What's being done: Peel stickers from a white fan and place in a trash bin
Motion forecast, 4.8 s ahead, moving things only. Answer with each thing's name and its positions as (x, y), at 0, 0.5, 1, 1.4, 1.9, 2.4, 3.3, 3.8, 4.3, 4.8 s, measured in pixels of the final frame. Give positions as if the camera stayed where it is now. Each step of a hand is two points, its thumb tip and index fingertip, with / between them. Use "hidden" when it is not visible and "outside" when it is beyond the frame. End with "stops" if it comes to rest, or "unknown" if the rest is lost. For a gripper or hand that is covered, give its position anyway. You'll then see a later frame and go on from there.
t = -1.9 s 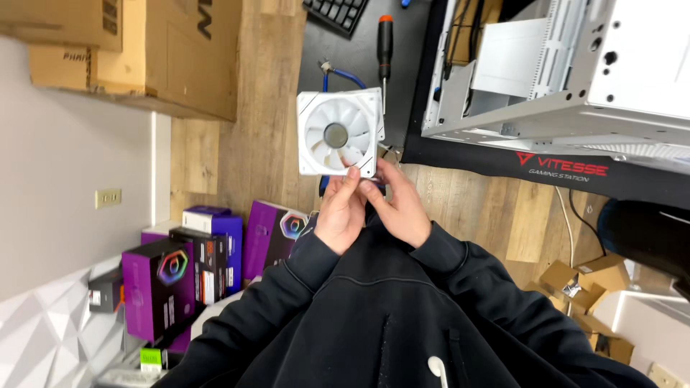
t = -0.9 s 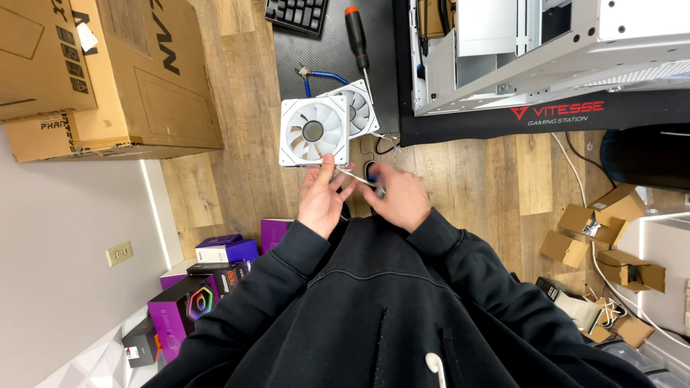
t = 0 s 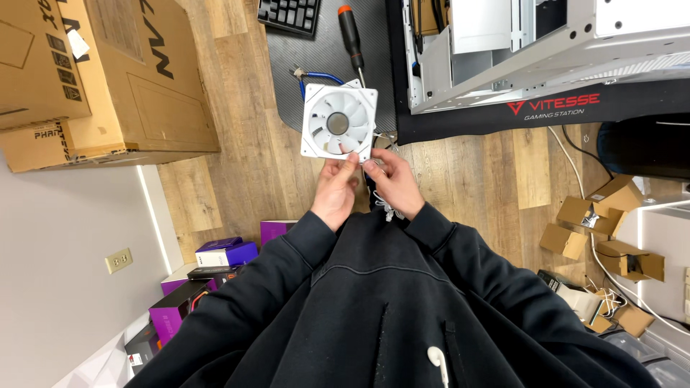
white case fan: (337, 124) (347, 121) (343, 111) (342, 114) (344, 115) (344, 113) (336, 105) stops
left hand: (355, 152)/(349, 150) (331, 145)/(325, 137) (333, 134)/(326, 129) (332, 138)/(325, 133) (333, 140)/(327, 136) (327, 134)/(324, 135) (315, 121)/(313, 126) (315, 120)/(312, 126) (312, 137)/(309, 118) (318, 132)/(313, 117)
right hand: (365, 161)/(362, 152) (370, 139)/(372, 137) (375, 120)/(373, 118) (373, 123)/(374, 121) (373, 127)/(375, 124) (375, 129)/(374, 132) (361, 133)/(362, 132) (359, 174)/(367, 146) (361, 142)/(365, 114) (360, 144)/(365, 115)

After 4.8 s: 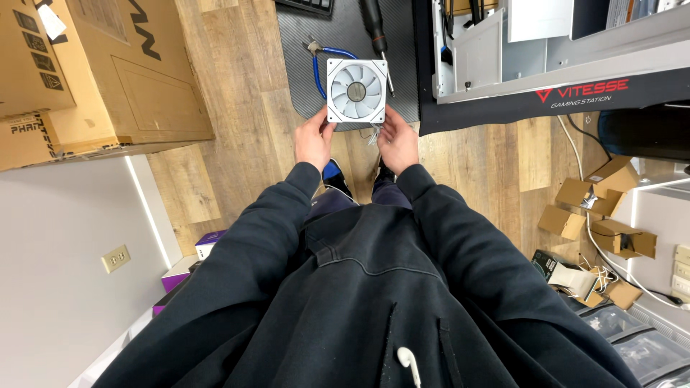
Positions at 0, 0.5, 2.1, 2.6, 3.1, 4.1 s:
left hand: (334, 123)/(328, 106) (330, 133)/(320, 116) (479, 238)/(473, 235) outside outside outside
right hand: (380, 136)/(385, 104) (371, 150)/(396, 110) outside outside outside outside

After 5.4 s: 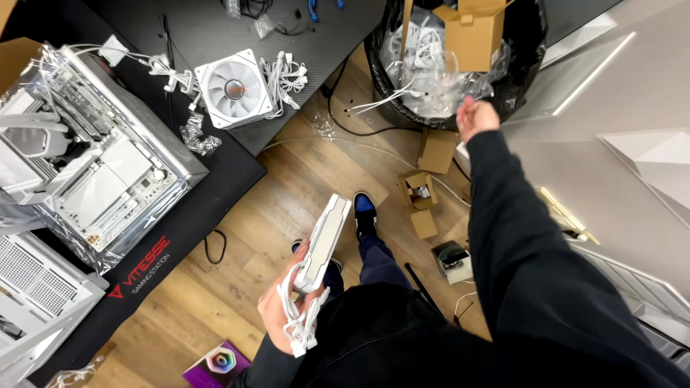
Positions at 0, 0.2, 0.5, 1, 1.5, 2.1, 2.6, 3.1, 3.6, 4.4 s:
white case fan: (323, 241) (321, 238) (316, 239) (304, 256) (306, 268) (310, 273) (306, 276) (291, 295) (209, 328) (196, 317)
clear protective film sticker: (451, 95) (455, 89) (469, 85) (467, 85) (456, 85) (469, 82) (451, 90) hidden hidden hidden
left hand: (317, 281)/(304, 256) (318, 272)/(305, 249) (317, 277)/(304, 253) (305, 299)/(293, 272) (310, 294)/(293, 282) (314, 300)/(295, 287) (309, 307)/(289, 293) (275, 322)/(255, 293) (193, 323)/(212, 312) (190, 306)/(209, 299)
right hand: (468, 112)/(469, 99) (477, 72)/(492, 67) (485, 69)/(495, 61) (490, 52)/(483, 56) (476, 68)/(481, 63) (494, 74)/(482, 68) (473, 76)/(472, 80) (343, 271)/(334, 259) (254, 338)/(257, 332) (228, 362)/(243, 353)

